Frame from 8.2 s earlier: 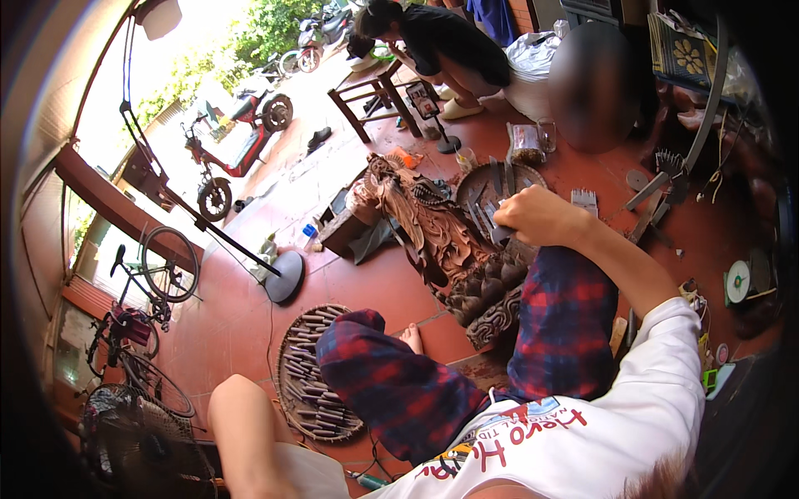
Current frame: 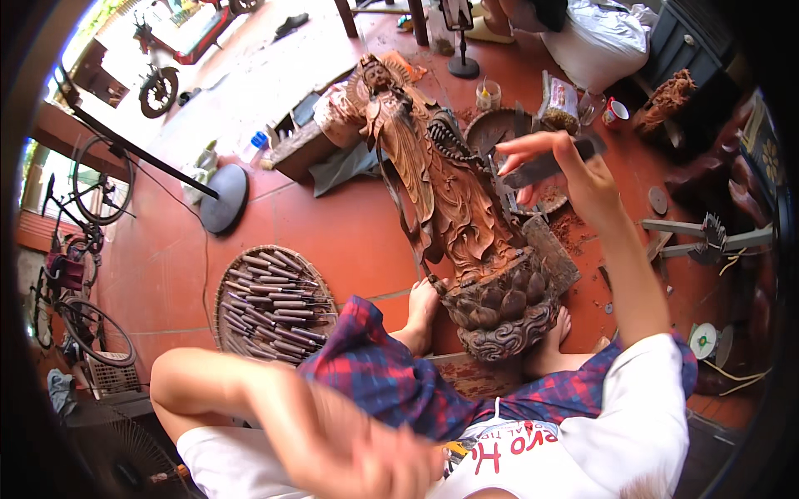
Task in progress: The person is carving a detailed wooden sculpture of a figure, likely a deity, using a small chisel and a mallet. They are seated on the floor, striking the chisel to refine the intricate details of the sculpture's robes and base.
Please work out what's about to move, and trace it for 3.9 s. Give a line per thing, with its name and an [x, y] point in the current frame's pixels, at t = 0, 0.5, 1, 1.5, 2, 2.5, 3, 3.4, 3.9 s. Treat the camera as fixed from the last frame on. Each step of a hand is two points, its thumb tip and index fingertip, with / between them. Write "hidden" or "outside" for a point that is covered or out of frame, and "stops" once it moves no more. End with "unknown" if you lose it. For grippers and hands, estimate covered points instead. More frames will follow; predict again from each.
flat steel carving blade: [549, 163] [501, 217] [534, 210] [524, 216] [517, 236] [484, 280] [482, 279] [484, 279] [477, 275]
left hand: [424, 410]/[442, 434] [392, 253]/[395, 250] [417, 287]/[422, 286] [404, 299]/[406, 297] [423, 293]/[425, 283] [456, 299]/[471, 260] [460, 296]/[469, 260] [460, 293]/[472, 258] [455, 293]/[466, 253]
right hand: [574, 137]/[527, 151] [492, 219]/[488, 217] [518, 212]/[530, 214] [507, 214]/[517, 220] [499, 241]/[507, 227] [472, 277]/[480, 265] [469, 274]/[478, 267] [471, 272]/[478, 267] [466, 266]/[473, 263]

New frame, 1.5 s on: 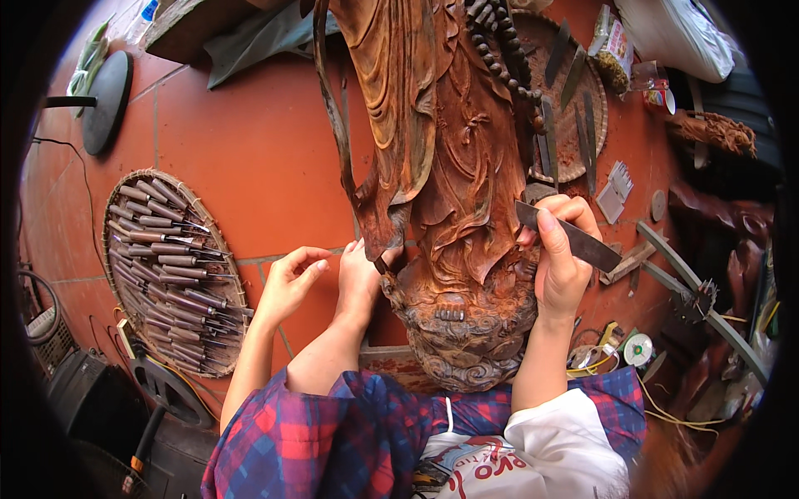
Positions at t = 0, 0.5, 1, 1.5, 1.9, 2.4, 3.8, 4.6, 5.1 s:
flat steel carving blade: [568, 235] [557, 286] [473, 325] [465, 311] [467, 308] [458, 300] [498, 279] [512, 274] [501, 291]
left hand: [325, 264]/[328, 257] [356, 281]/[361, 267] [413, 317]/[452, 275] [420, 317]/[448, 270] [420, 308]/[454, 267] [412, 306]/[444, 254] [430, 304]/[471, 260] [439, 305]/[480, 252] [429, 313]/[473, 265]
right hand: [540, 215]/[551, 229] [518, 274]/[545, 261] [450, 308]/[472, 300] [446, 299]/[467, 299] [449, 293]/[464, 297] [442, 284]/[459, 292] [480, 265]/[477, 249] [486, 259]/[486, 244] [481, 273]/[483, 262]

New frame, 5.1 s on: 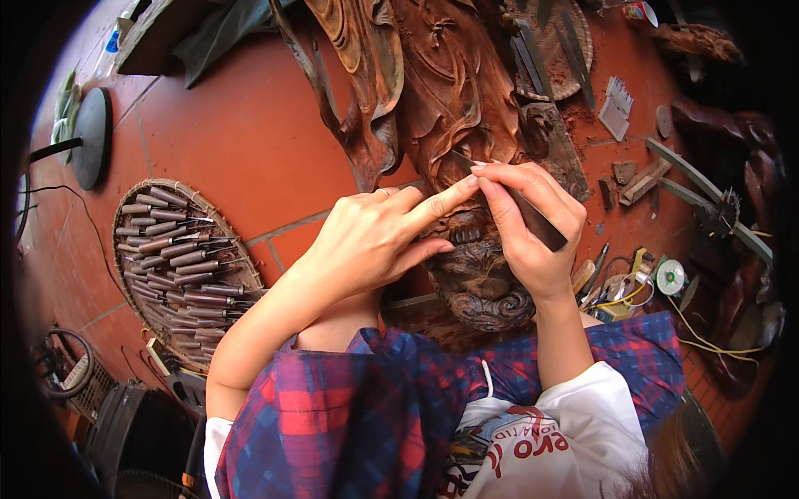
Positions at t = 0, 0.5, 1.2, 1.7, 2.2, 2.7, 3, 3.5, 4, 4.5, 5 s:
flat steel carving blade: [514, 202] [509, 205] [514, 192] [495, 229] [489, 265] [484, 244] [467, 240] [438, 223] [439, 206] [437, 194] [434, 199]
left hand: [444, 245]/[477, 179] [438, 242]/[474, 174] [442, 236]/[476, 172] [435, 247]/[471, 188] [430, 267]/[432, 252] [438, 274]/[449, 261] [433, 210]/[435, 193] [421, 202]/[441, 185] [411, 206]/[441, 175] [409, 203]/[437, 163] [406, 201]/[430, 170]
right hand: [487, 184]/[485, 169] [482, 192]/[499, 185] [487, 176]/[492, 177] [467, 217]/[493, 208] [462, 272]/[480, 213] [457, 229]/[468, 199] [458, 218]/[464, 187] [392, 275]/[394, 252] [342, 310]/[397, 281] [342, 293]/[397, 270] [351, 304]/[397, 280]

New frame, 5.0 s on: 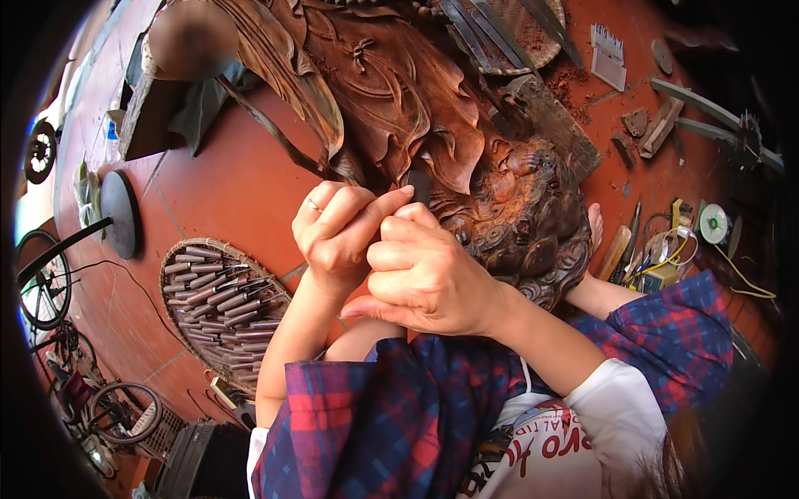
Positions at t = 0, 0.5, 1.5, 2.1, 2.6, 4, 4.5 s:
flat steel carving blade: [415, 212] [413, 211] [444, 248] [440, 284] hidden hidden hidden
left hand: [394, 218]/[404, 185] [400, 213]/[409, 186] [431, 268]/[425, 253] [431, 260]/[446, 227] [441, 238]/[435, 206] [427, 192]/[407, 183] [430, 200]/[411, 176]
right hand: [352, 323]/[393, 296] [360, 322]/[390, 296] [434, 339]/[440, 205] [374, 322]/[399, 287] [354, 342]/[384, 312] [344, 318]/[389, 283] [343, 316]/[392, 287]

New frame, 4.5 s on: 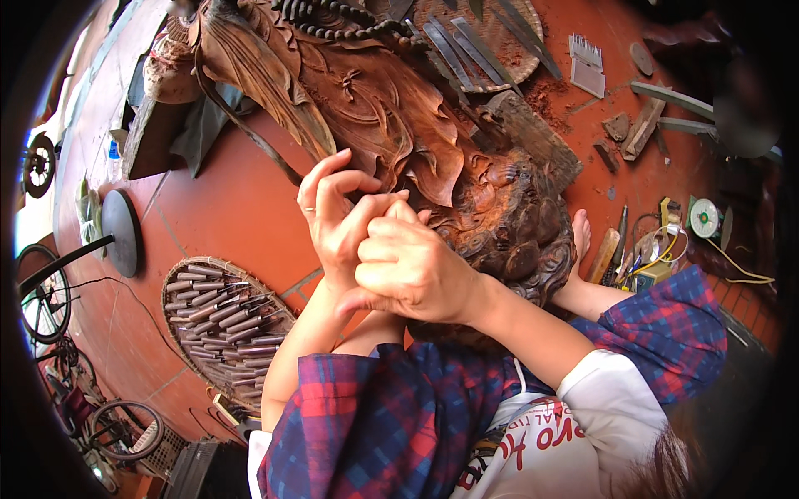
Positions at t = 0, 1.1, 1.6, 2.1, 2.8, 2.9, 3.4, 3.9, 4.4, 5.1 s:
flat steel carving blade: hidden hidden hidden hidden [439, 221] [460, 248] [461, 283] [414, 248] [414, 212] [422, 221]
left hand: [416, 214]/[397, 194] [414, 211]/[392, 207] [413, 209]/[391, 209] [415, 207]/[392, 204] [433, 279]/[419, 265] [425, 281]/[424, 261] [420, 263]/[419, 238] [410, 234]/[414, 215] [405, 224]/[405, 202] [413, 221]/[410, 203]
right hand: [339, 322]/[384, 294] [362, 310]/[396, 286] [362, 311]/[400, 288] [365, 305]/[400, 284] [441, 251]/[401, 234] [441, 236]/[442, 223] [416, 293]/[444, 270] [391, 351]/[416, 323] [390, 333]/[423, 294] [388, 329]/[423, 296]

